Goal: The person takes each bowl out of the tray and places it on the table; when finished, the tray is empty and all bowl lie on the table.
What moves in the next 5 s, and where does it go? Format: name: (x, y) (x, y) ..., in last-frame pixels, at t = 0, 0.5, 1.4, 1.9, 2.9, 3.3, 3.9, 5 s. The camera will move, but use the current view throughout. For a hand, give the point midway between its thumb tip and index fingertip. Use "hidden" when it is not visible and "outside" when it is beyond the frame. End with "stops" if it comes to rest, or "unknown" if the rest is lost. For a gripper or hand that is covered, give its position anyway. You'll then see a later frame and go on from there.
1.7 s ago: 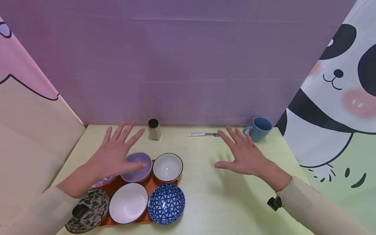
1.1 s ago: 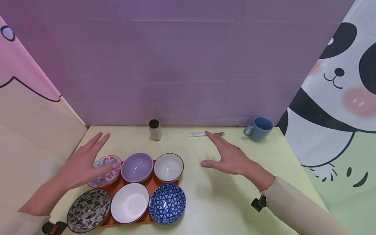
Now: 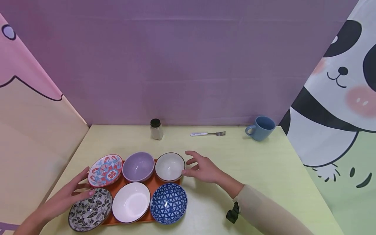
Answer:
small off-white bowl with dark rim: (170, 167) (170, 167) (170, 167) (171, 167) (183, 158) (191, 156) (201, 156) (208, 156)
purple bowl: (139, 167) (139, 167) (139, 167) (139, 167) (150, 167) (153, 167) (159, 167) (162, 167)
red and blue floral bowl: (106, 171) (106, 171) (106, 171) (107, 169) (119, 166) (121, 166) (127, 166) (130, 166)
left hand: (89, 176) (88, 179) (85, 179) (85, 179) (95, 175) (99, 171) (105, 173) (97, 164)
right hand: (179, 160) (174, 162) (174, 162) (175, 161) (189, 153) (195, 153) (206, 153) (212, 154)

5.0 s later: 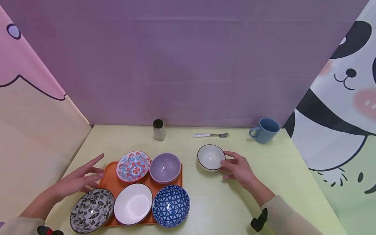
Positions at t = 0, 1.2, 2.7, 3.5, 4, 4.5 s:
purple bowl: (165, 168) (165, 168) (166, 169) (183, 156) (213, 149) (241, 149)
left hand: (100, 164) (101, 169) stops
right hand: (215, 156) (172, 163) (171, 163) (190, 151) (220, 145) (245, 146)

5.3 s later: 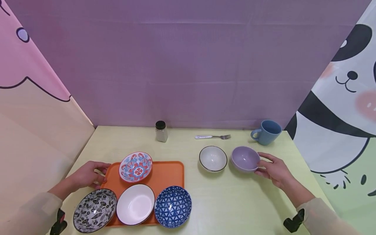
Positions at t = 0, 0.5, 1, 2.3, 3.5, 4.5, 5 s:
right hand: (250, 157) (249, 158) (249, 161) (170, 155) (145, 163) (143, 163) (149, 162)

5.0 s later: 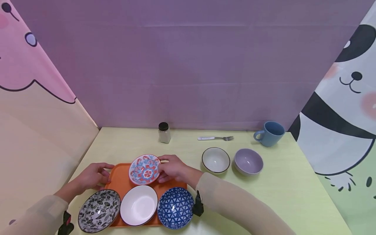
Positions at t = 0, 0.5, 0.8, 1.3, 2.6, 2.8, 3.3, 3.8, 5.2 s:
red and blue floral bowl: (145, 170) (149, 168) (153, 164) (165, 160) (228, 148) (239, 147) (266, 150) (280, 156) (282, 165)
right hand: (152, 163) (157, 160) (160, 157) (172, 153) (233, 145) (244, 144) (271, 148) (285, 156) (285, 168)

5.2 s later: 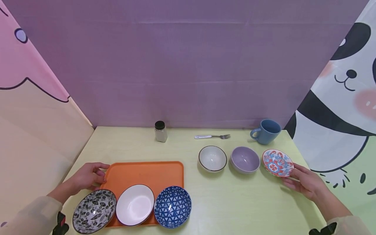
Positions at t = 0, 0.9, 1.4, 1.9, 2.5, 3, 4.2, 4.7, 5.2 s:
right hand: (281, 166) (286, 163) (260, 159) (231, 164) (202, 177) (189, 185) (178, 198) (177, 194) (178, 193)

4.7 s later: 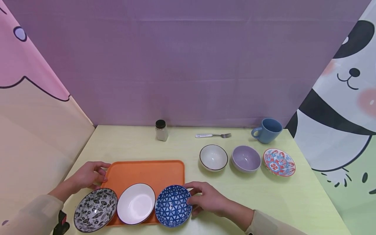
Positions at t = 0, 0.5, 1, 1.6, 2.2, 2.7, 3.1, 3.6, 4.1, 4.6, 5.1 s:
blue triangle-patterned bowl: (174, 206) (174, 206) (179, 198) (197, 189) (214, 192) (216, 194) stops
right hand: (178, 193) (179, 192) (186, 185) (202, 178) (218, 182) (221, 185) (221, 187) (223, 188) (217, 177) (181, 179) (155, 190)

